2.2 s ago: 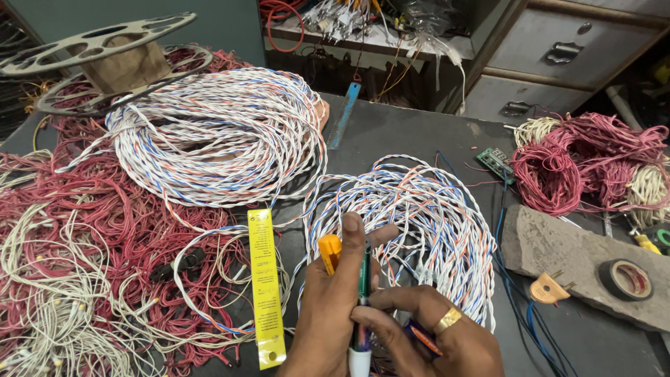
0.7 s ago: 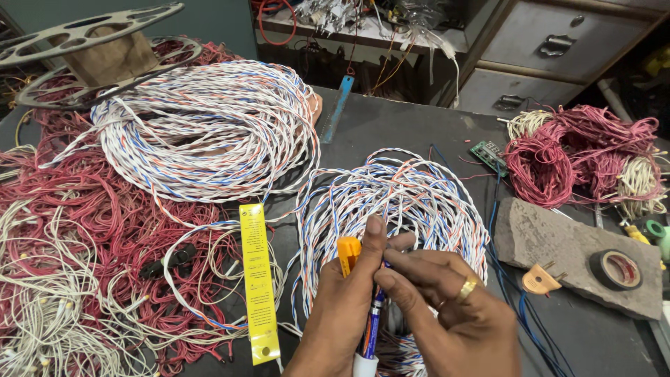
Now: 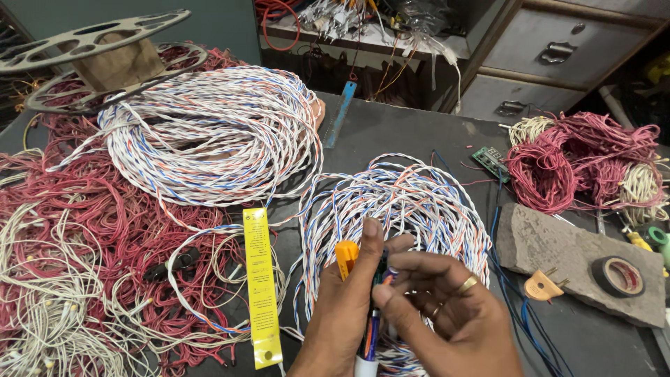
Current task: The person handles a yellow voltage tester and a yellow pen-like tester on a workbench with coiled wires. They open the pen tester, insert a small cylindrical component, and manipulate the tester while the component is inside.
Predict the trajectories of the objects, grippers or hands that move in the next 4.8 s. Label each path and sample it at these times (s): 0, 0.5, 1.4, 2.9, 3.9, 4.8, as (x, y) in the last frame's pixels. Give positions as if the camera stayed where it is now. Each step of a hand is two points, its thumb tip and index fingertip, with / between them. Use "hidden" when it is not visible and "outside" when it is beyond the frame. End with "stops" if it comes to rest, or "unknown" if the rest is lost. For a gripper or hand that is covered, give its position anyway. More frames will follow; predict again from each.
tester inner body with white tip: (373, 325) (370, 320) (386, 321) (386, 312) (392, 311) (376, 294)
small purple AAA battery: (385, 283) (408, 293) (395, 272) (394, 271) (399, 277) hidden
left hand: (367, 230)/(404, 247) (369, 220)/(399, 246) (377, 240)/(403, 248) (380, 239)/(406, 238) (389, 241)/(414, 239) (350, 224)/(386, 215)
right hand: (383, 296)/(396, 257) (413, 301)/(424, 264) (397, 284)/(400, 245) (391, 283)/(404, 255) (404, 271)/(409, 266) (452, 257)/(446, 245)

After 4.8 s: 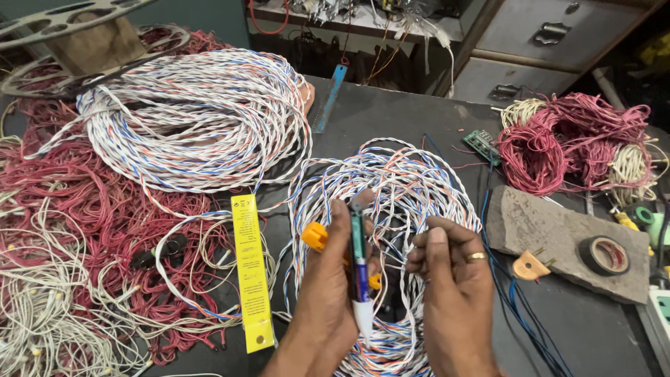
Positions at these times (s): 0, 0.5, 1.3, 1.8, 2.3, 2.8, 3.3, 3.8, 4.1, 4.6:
yellow tester casing with black clip: (322, 243) (305, 235) (319, 239) (327, 240) (333, 243) (331, 250) (329, 252) (330, 250) (332, 248) (340, 242)
tester inner body with white tip: (360, 276) (343, 269) (358, 274) (365, 279) (370, 284) (371, 291) (372, 291) (372, 290) (373, 290) (379, 290)
small purple AAA battery: hidden hidden (423, 242) (412, 236) (379, 248) (376, 254) (376, 257) (375, 257) (377, 256) (383, 259)
left hand: (333, 207)/(371, 198) (316, 197)/(357, 189) (337, 206)/(378, 204) (349, 210)/(389, 214) (359, 215)/(395, 217) (356, 222)/(389, 221) (352, 221)/(385, 221) (350, 220)/(389, 223) (350, 221)/(393, 220) (363, 223)/(397, 220)
right hand: (436, 239)/(431, 227) (384, 315)/(385, 294) (433, 272)/(435, 251) (427, 246)/(415, 232) (389, 263)/(393, 233) (376, 262)/(386, 231) (383, 259)/(385, 238) (384, 255)/(386, 235) (385, 255)/(387, 231) (393, 249)/(400, 209)

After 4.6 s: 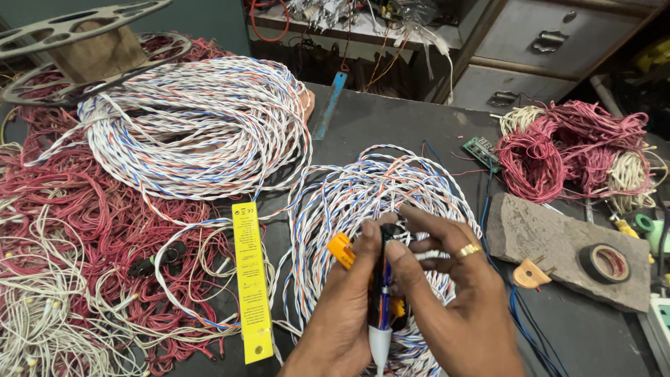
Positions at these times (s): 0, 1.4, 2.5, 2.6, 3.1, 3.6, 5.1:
yellow tester casing with black clip: (342, 251) (480, 245) (438, 255) (440, 253) (446, 246) (448, 243) (439, 241)
tester inner body with white tip: (382, 299) (374, 303) (391, 321) (390, 321) (390, 323) (393, 319) (375, 312)
small purple AAA battery: (386, 268) (381, 267) (404, 298) (404, 298) (411, 295) (413, 292) (398, 290)
left hand: (366, 233)/(400, 229) (367, 229)/(394, 255) (405, 259)/(414, 258) (405, 260)/(415, 259) (410, 262)/(422, 264) (417, 267)/(429, 264) (402, 272)/(418, 260)
right hand: (396, 258)/(403, 218) (527, 231)/(515, 219) (474, 229)/(456, 207) (474, 228)/(459, 205) (480, 223)/(465, 199) (475, 223)/(466, 198) (436, 251)/(455, 204)

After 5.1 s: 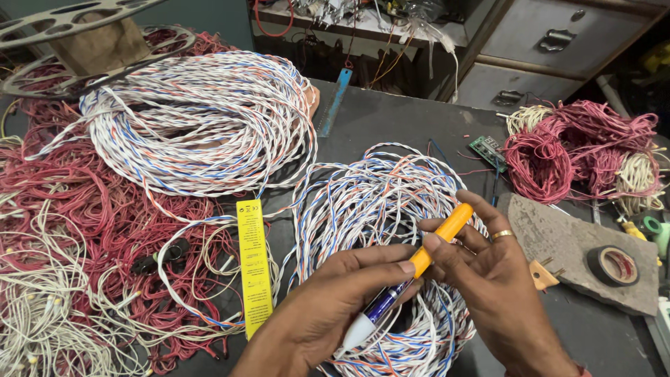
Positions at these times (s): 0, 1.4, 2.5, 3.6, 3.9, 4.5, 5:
yellow tester casing with black clip: (442, 238) (469, 237) (491, 263) (445, 276) (450, 275) (443, 281) (443, 282)
tester inner body with white tip: (378, 309) (377, 240) (366, 237) (368, 240) (366, 237) (367, 236) (377, 242)
small purple AAA battery: (401, 287) (408, 239) (393, 240) (392, 251) (391, 246) (393, 247) (414, 262)
left hand: (405, 269)/(422, 257) (380, 234)/(362, 212) (362, 227)/(333, 199) (371, 228)/(356, 206) (361, 226)/(338, 200) (365, 227)/(349, 205) (372, 231)/(360, 210)
right hand: (439, 248)/(459, 201) (457, 235)/(511, 220) (459, 227)/(467, 214) (418, 281)/(411, 253) (411, 276)/(411, 247) (405, 273)/(413, 246) (404, 274)/(413, 251)

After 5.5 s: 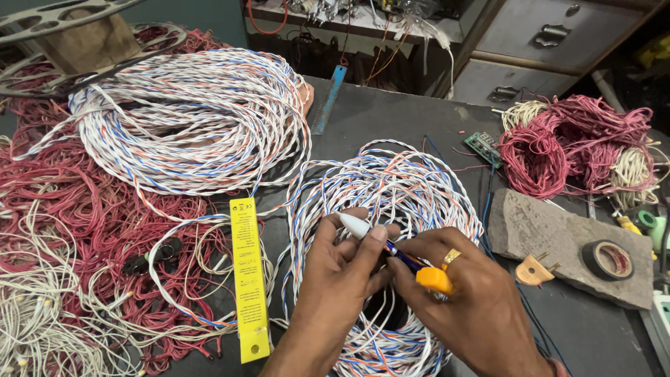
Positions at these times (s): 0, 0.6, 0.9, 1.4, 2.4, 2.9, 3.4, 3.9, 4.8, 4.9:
yellow tester casing with black clip: (434, 281) (449, 273) (483, 265) (455, 274) (479, 262) (478, 262) (469, 265) (462, 263) (466, 237) (461, 229)
tester inner body with white tip: (379, 242) (378, 238) (383, 242) (374, 235) (374, 237) (376, 237) (375, 238) (364, 234) (359, 230) (353, 227)
small purple AAA battery: (409, 262) (415, 250) (432, 240) (410, 249) (405, 248) (403, 249) (401, 247) (394, 244) (387, 237) (382, 234)
left hand: (376, 233)/(368, 218) (364, 227)/(365, 219) (365, 226)/(364, 220) (360, 221)/(365, 219) (358, 221)/(363, 222) (362, 226)/(362, 221) (363, 226)/(366, 224) (375, 233)/(352, 214) (362, 226)/(334, 197) (359, 225)/(329, 195)
right hand: (399, 274)/(405, 248) (404, 264)/(412, 244) (423, 257)/(426, 237) (412, 271)/(412, 249) (428, 260)/(423, 255) (422, 255)/(422, 257) (423, 256)/(414, 261) (419, 257)/(417, 250) (493, 221)/(490, 218) (483, 233)/(476, 220)

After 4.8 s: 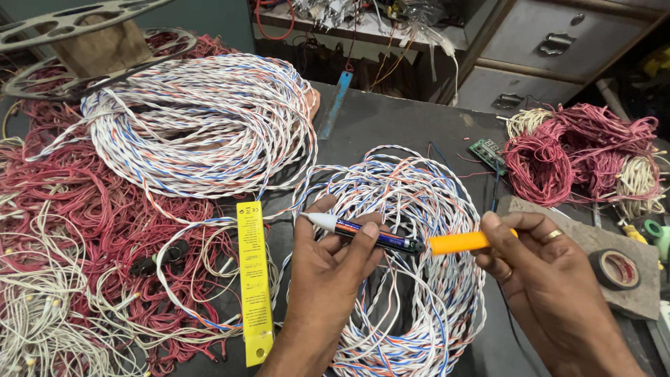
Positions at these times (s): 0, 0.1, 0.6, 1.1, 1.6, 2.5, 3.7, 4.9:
yellow tester casing with black clip: (471, 241) (465, 232) (443, 239) (432, 246) (415, 252) (399, 253) (345, 270) (443, 237)
tester inner body with white tip: (363, 232) (358, 229) (346, 225) (346, 227) (344, 223) (351, 227) hidden (407, 280)
small purple AAA battery: (392, 240) (387, 237) (376, 232) (373, 235) (367, 232) hidden hidden hidden
left hand: (367, 228)/(338, 199) (364, 227)/(333, 197) (354, 223)/(318, 193) (356, 224)/(325, 194) (353, 221)/(342, 201) (332, 213)/(365, 203) (290, 210)/(313, 218) (432, 286)/(436, 251)
right hand: (498, 224)/(495, 222) (488, 236)/(481, 224) (460, 255)/(456, 235) (442, 268)/(437, 244) (426, 277)/(417, 244) (406, 279)/(402, 249) (383, 316)/(374, 272) (456, 237)/(473, 194)

